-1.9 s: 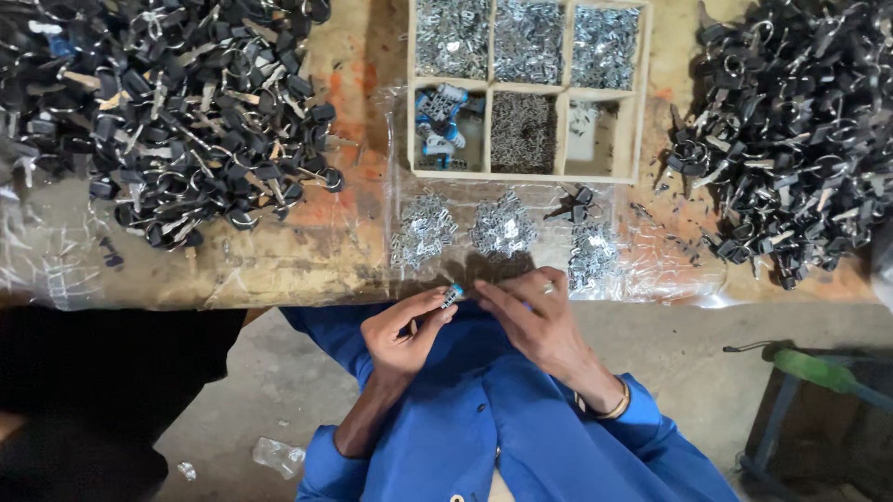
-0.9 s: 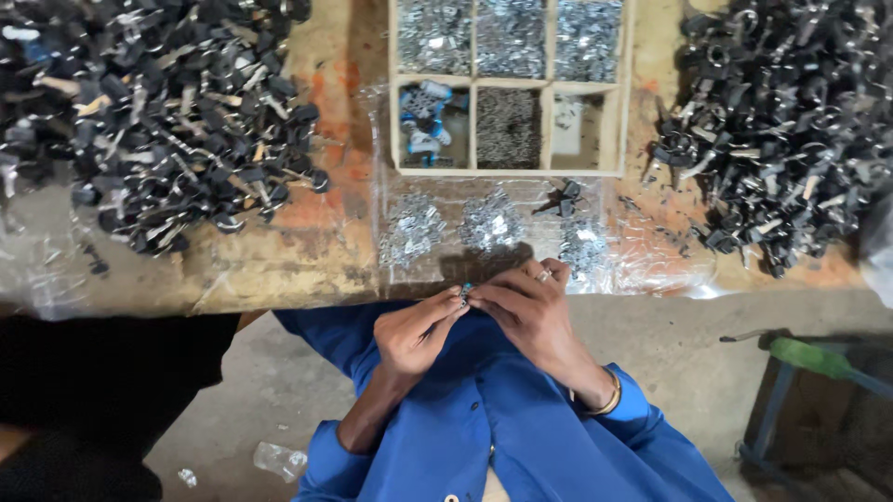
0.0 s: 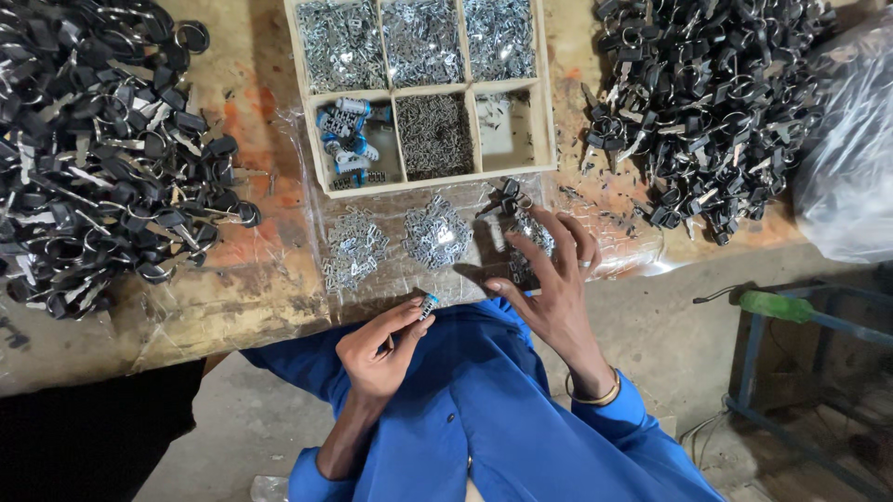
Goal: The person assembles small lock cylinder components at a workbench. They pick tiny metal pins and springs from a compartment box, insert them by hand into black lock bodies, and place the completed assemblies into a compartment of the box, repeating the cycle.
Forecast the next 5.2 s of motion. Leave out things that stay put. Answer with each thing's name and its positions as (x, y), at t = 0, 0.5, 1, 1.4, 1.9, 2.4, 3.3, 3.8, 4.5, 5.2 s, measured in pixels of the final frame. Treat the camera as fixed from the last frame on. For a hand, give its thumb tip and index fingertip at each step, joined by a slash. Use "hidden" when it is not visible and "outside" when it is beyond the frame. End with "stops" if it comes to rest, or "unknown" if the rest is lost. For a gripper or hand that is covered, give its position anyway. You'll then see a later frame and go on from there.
small lock cylinder with blue end: (427, 305) (424, 310) (410, 323) (383, 344) (364, 361) (355, 368) (322, 398) (268, 418) (269, 426) (253, 449)
left hand: (425, 321)/(415, 309) (423, 323)/(412, 312) (406, 339)/(395, 327) (382, 358)/(370, 346) (360, 376)/(349, 365) (352, 384)/(340, 371) (315, 408)/(308, 401) (271, 434)/(253, 426) (265, 445)/(254, 433) (256, 457)/(246, 451)
right hand: (488, 283)/(512, 236) (473, 320)/(475, 288) (454, 327)/(456, 320) (396, 349)/(404, 330) (407, 375)/(422, 336) (422, 367)/(419, 359) (332, 421)/(319, 406) (300, 441)/(288, 409) (316, 451)/(288, 451) (256, 470)/(242, 467)

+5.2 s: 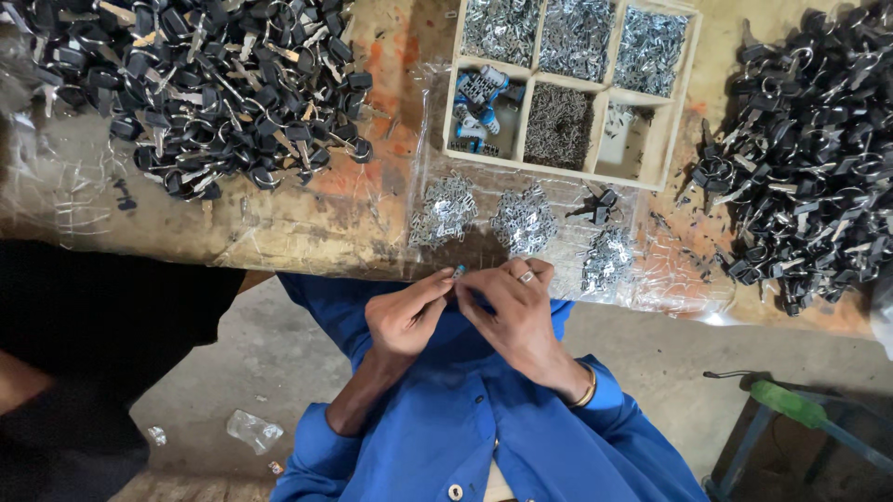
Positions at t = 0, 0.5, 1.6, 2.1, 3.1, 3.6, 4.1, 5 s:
small lock cylinder with blue end: (458, 275) (431, 286) (467, 310) (490, 329) (567, 442) hidden hidden hidden
black-headed keys on a ring: (597, 206) (597, 206) (597, 206) (598, 242) (600, 421) hidden hidden hidden
black-headed keys on a ring: hidden hidden hidden hidden hidden hidden (733, 315) (569, 268)
left hand: (444, 290)/(445, 278) (428, 301)/(420, 286) (451, 322)/(451, 316) (487, 331)/(491, 319) (510, 363)/(503, 343) (509, 388)/(507, 363) (482, 258)/(481, 238) (504, 222)/(533, 211)
right hand: (460, 292)/(464, 278) (455, 309)/(464, 271) (464, 330)/(474, 302) (588, 261)/(602, 245) (669, 452)/(610, 440) (736, 292)/(784, 270) (738, 309)/(747, 323) (551, 247)/(557, 230)

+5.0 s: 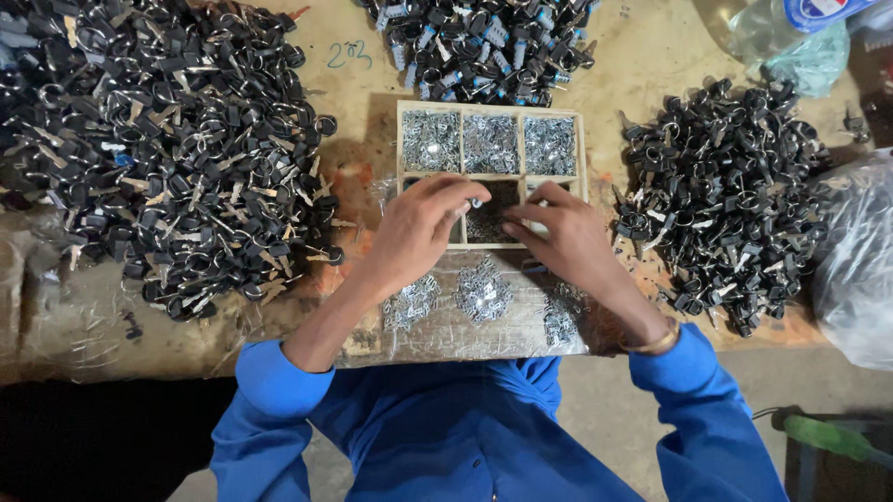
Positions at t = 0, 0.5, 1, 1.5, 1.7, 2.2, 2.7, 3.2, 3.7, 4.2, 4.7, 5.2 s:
small lock cylinder with blue end: (474, 204) (486, 207) (484, 191) (482, 200) (480, 201) (485, 205) (484, 212) stops
left hand: (461, 209)/(481, 193) (480, 213)/(486, 193) (480, 207)/(475, 189) (482, 213)/(475, 198) (482, 211)/(475, 197) (484, 214)/(478, 201) (486, 220)/(477, 209) (486, 224)/(475, 212) (488, 229)/(475, 218) (485, 230)/(474, 217) (481, 227)/(483, 210) (483, 224)/(481, 207)
right hand: (509, 230)/(510, 214) (504, 206)/(501, 195) (505, 191)/(505, 182) (496, 197)/(494, 185) (499, 202)/(497, 187) (493, 202)/(489, 192) (497, 213)/(491, 203) (496, 211)/(486, 211) (491, 219)/(484, 213) (498, 223)/(486, 210) (519, 199)/(515, 188) (502, 219)/(498, 214)

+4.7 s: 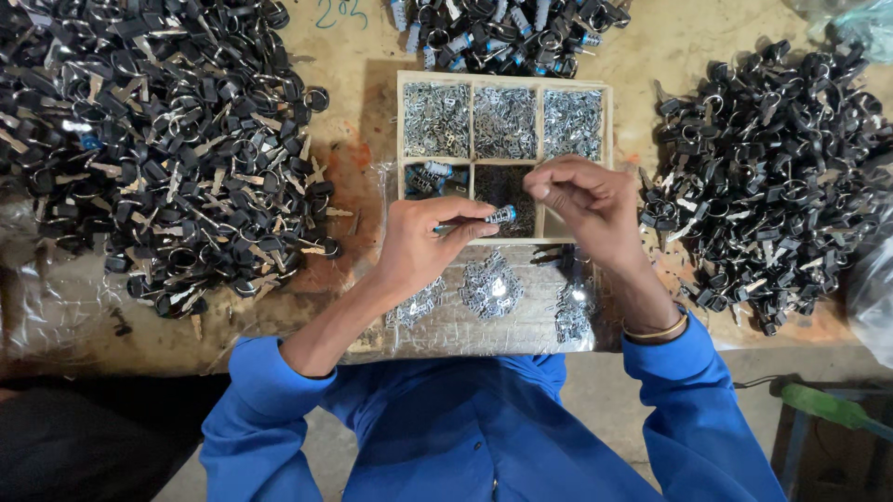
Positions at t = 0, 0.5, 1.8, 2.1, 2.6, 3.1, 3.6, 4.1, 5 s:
right hand: (532, 194)/(527, 181) (512, 217)/(507, 212) (512, 210)/(510, 201) (508, 212)/(506, 200) (510, 217)/(506, 205) (511, 225)/(508, 211) (509, 230)/(497, 208) (513, 231)/(499, 209) (518, 224)/(509, 214)

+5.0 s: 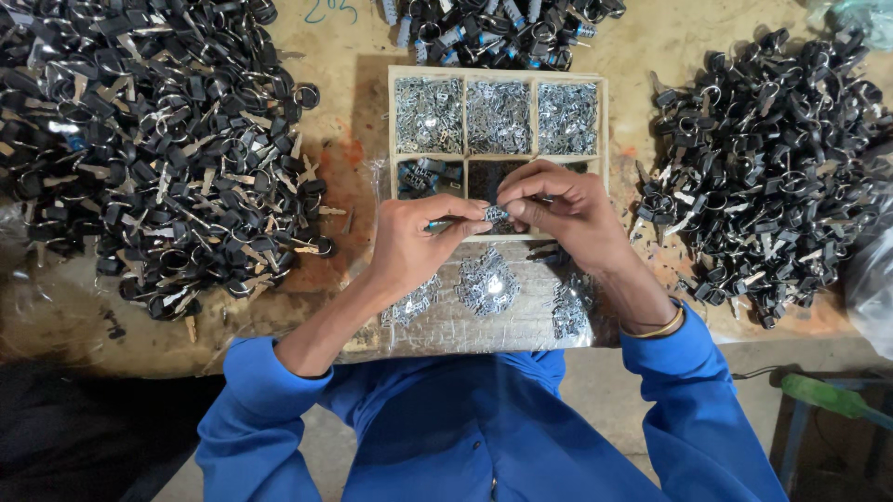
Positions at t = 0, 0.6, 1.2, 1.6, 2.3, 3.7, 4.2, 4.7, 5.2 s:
small lock cylinder with blue end: (495, 213) (492, 211) (488, 208) (487, 210) (489, 214) (425, 377) stops
left hand: (477, 223)/(479, 211) (479, 219)/(479, 208) (477, 219)/(475, 207) (476, 222)/(471, 208) (479, 226)/(475, 211) (421, 386)/(413, 372) (418, 389)/(409, 378) (431, 385)/(420, 374) (422, 388)/(412, 377)
right hand: (512, 211)/(503, 201) (505, 211)/(495, 202) (506, 223)/(500, 208) (511, 211)/(508, 198) (599, 248)/(603, 234) (447, 375)/(450, 339) (452, 389)/(450, 356) (455, 388)/(444, 375) (439, 385)/(432, 356)

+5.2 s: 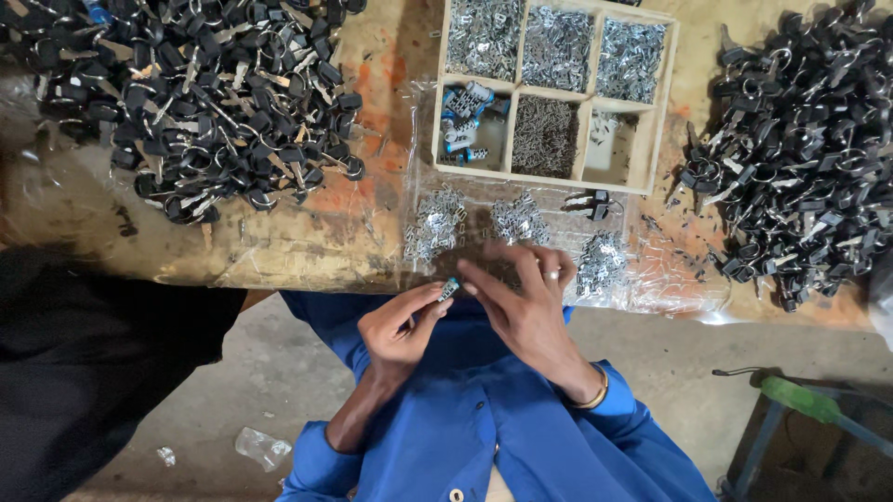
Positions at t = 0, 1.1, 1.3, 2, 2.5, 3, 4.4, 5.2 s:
small lock cylinder with blue end: (448, 289) (493, 303) (500, 306) (493, 300) (495, 299) (482, 300) (476, 299) (459, 300)
left hand: (444, 302)/(437, 288) (483, 315)/(480, 301) (492, 319)/(489, 306) (487, 313)/(479, 296) (483, 316)/(479, 300) (475, 314)/(467, 300) (467, 313)/(464, 302) (459, 316)/(448, 302)
right hand: (466, 296)/(464, 264) (504, 314)/(511, 307) (522, 321)/(522, 299) (526, 314)/(515, 298) (506, 307)/(515, 288) (507, 309)/(512, 279) (482, 313)/(490, 301) (494, 328)/(493, 320)

